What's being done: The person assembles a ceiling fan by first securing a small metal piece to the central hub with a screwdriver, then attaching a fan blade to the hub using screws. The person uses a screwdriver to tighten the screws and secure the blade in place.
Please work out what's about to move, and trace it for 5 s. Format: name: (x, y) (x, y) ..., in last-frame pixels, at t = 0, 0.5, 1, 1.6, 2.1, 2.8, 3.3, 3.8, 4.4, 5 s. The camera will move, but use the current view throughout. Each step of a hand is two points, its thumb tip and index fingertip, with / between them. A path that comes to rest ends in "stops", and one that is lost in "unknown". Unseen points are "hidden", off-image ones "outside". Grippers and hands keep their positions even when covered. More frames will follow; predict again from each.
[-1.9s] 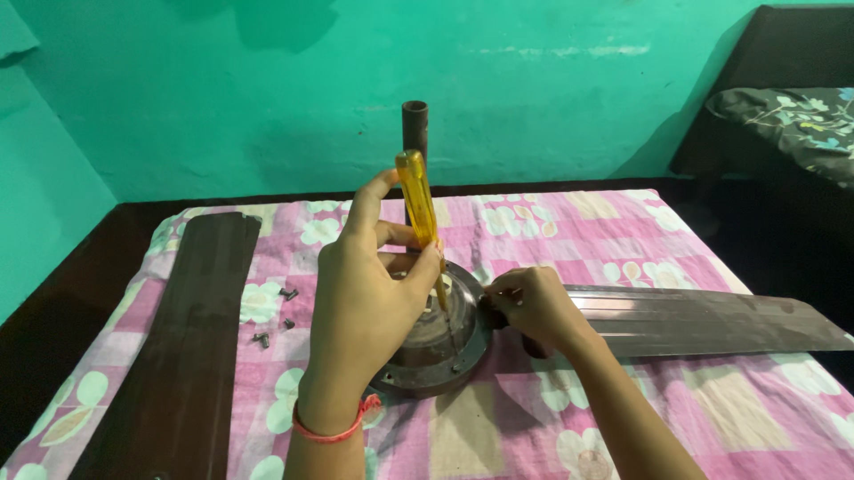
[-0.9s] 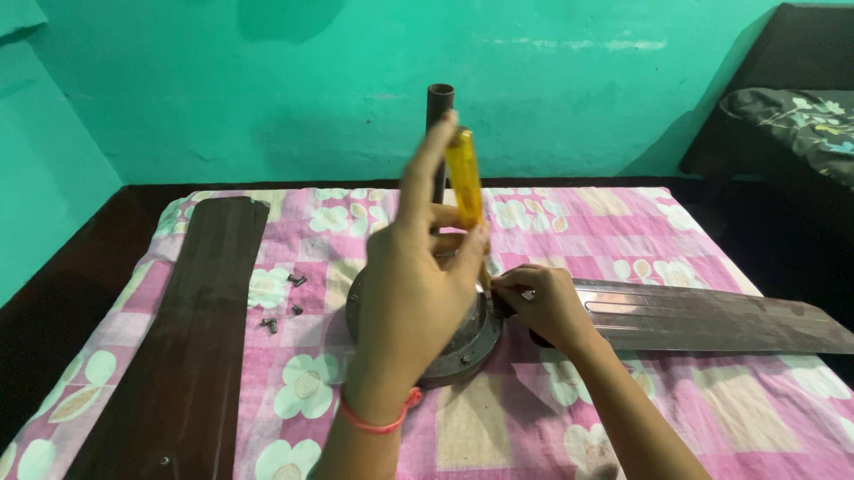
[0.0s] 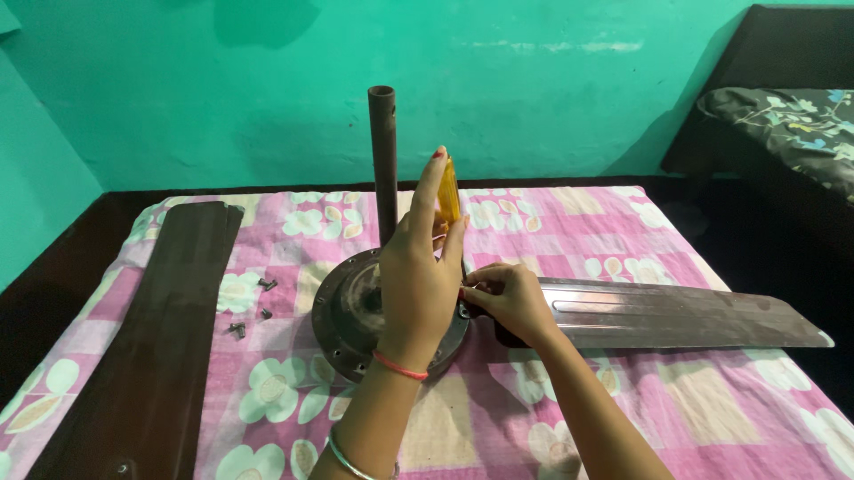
yellow-handled screwdriver: (451, 213) (457, 207) (476, 209) (480, 204) (460, 200) (465, 201) (472, 201) (480, 197) (492, 184) (474, 207)
left hand: (463, 216)/(437, 154) (468, 209)/(449, 146) (483, 210)/(476, 144) (488, 205)/(483, 136) (474, 198)/(457, 131) (478, 197)/(462, 122) (485, 197)/(472, 123) (488, 195)/(484, 121) (480, 201)/(494, 125) (482, 198)/(477, 127)

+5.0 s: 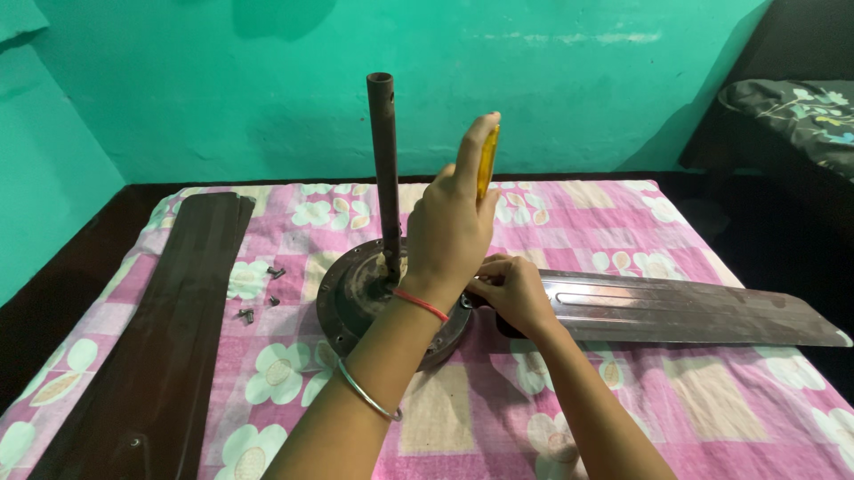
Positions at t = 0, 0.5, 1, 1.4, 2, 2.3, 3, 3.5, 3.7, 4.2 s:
yellow-handled screwdriver: (482, 196) (462, 198) (473, 192) (488, 188) (511, 169) (482, 190) stops
left hand: (490, 187)/(485, 114) (481, 189)/(460, 113) (485, 187)/(475, 108) (494, 187)/(493, 106) (490, 201)/(512, 123) (487, 189)/(486, 112) (492, 190)/(482, 118) (492, 187)/(486, 110) stops

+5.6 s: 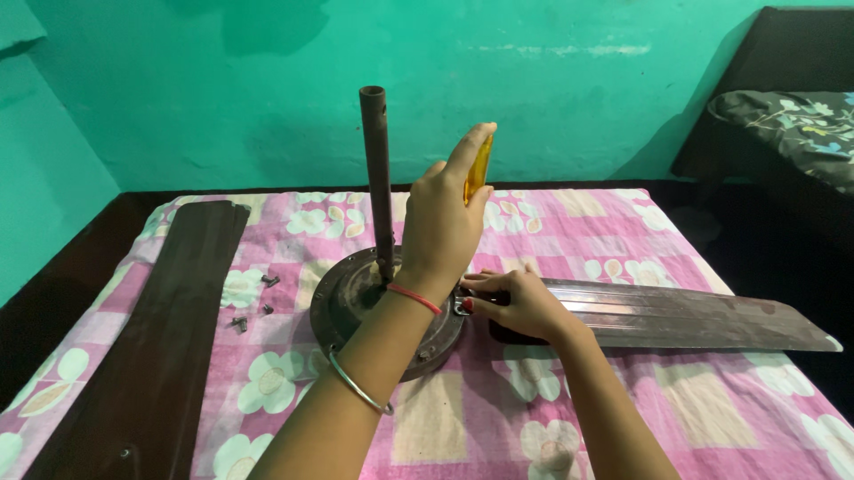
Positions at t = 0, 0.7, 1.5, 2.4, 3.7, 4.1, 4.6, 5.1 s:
yellow-handled screwdriver: (470, 199) (483, 198) (473, 192) (467, 191) (472, 180) (467, 218) (466, 226) (470, 186)
left hand: (489, 189)/(484, 121) (499, 185)/(495, 122) (495, 175)/(485, 129) (493, 174)/(486, 125) (503, 171)/(494, 128) (492, 166)/(489, 128) stops

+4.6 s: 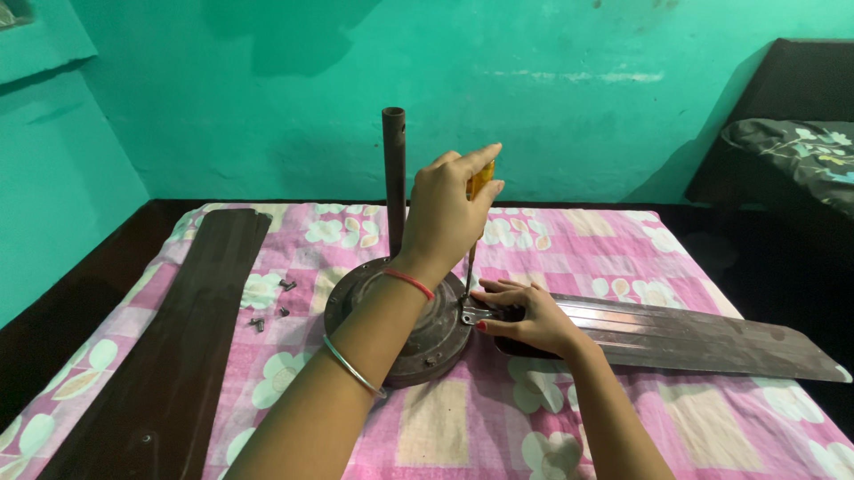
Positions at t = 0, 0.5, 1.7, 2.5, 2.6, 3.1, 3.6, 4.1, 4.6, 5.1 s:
yellow-handled screwdriver: (474, 237) (479, 200) (471, 202) (479, 204) (481, 205) (481, 206) (478, 201) (488, 195) (501, 202) (500, 199)
left hand: (501, 184)/(497, 145) (504, 184)/(504, 141) (492, 190)/(488, 143) (500, 187)/(500, 143) (501, 183)/(502, 135) (501, 190)/(494, 144) (500, 191)/(498, 144) (501, 190)/(504, 138) (513, 193)/(517, 146) (512, 197)/(513, 149)
right hand: (481, 329)/(473, 295) (481, 330)/(473, 295) (482, 330)/(474, 294) (482, 330)/(474, 294) (482, 330)/(474, 294) (483, 330)/(474, 294) (527, 387)/(504, 277) (542, 378)/(492, 293) (537, 378)/(491, 294) (511, 369)/(500, 297)

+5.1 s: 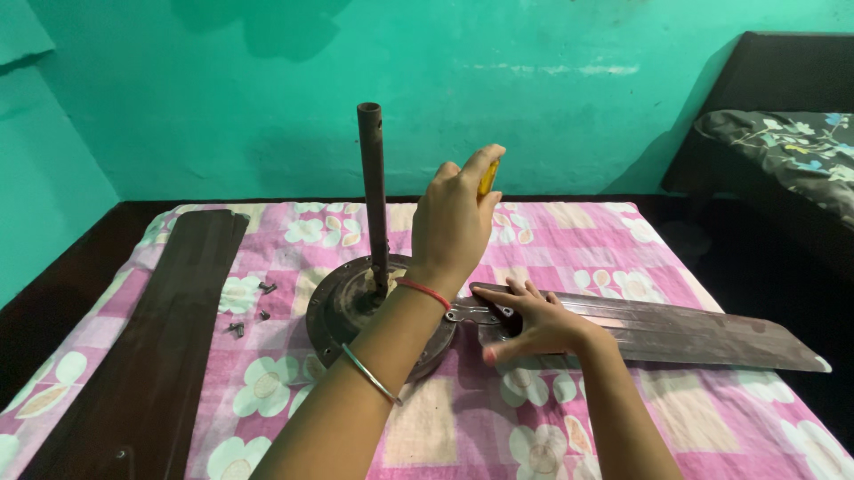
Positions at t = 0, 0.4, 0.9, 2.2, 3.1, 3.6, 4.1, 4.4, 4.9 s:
yellow-handled screwdriver: (482, 199) (468, 206) (471, 212) (464, 204) (463, 202) (469, 211) stops
brown fan blade: (646, 331) (641, 333) (644, 336) (669, 303) stops
left hand: (493, 196)/(493, 149) (486, 204)/(482, 155) (490, 208)/(485, 159) (481, 199)/(476, 147) (475, 199)/(469, 141) (486, 204)/(477, 150) (489, 202)/(489, 149) (490, 204)/(483, 150) (481, 203)/(480, 147)
right hand: (496, 366)/(483, 295) (586, 313)/(623, 282) (610, 326)/(614, 324) (573, 316)/(580, 310) (572, 314)/(584, 309) stops

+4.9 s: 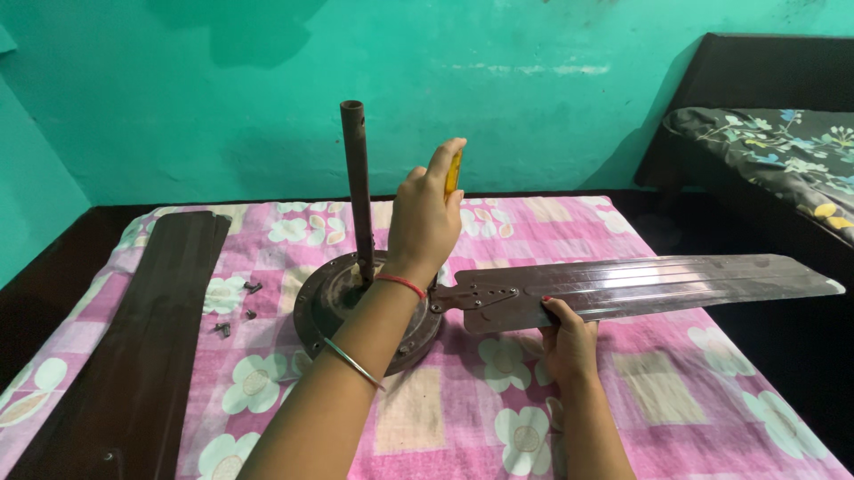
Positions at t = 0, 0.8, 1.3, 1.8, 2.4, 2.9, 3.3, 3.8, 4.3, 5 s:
yellow-handled screwdriver: (448, 197) (443, 205) (454, 195) (450, 205) (399, 333) (414, 415) stops
brown fan blade: (634, 285) (634, 291) (629, 284) (625, 289) (618, 288) (617, 289) (615, 285) (603, 285) (599, 291) (597, 264)
left hand: (460, 192)/(457, 138) (456, 195)/(452, 140) (458, 195)/(458, 134) (458, 198)/(459, 139) (405, 335)/(368, 306) (400, 418)/(380, 384) (427, 350)/(423, 294) (432, 344)/(424, 299) (433, 342)/(425, 298) (439, 324)/(424, 284)
right hand: (549, 300)/(563, 291) (558, 298)/(554, 292) (528, 306)/(529, 297) (524, 304)/(526, 298) (545, 283)/(620, 271) (448, 326)/(446, 287) (461, 337)/(433, 274) (465, 332)/(434, 275) (453, 332)/(434, 276) (467, 313)/(432, 268)

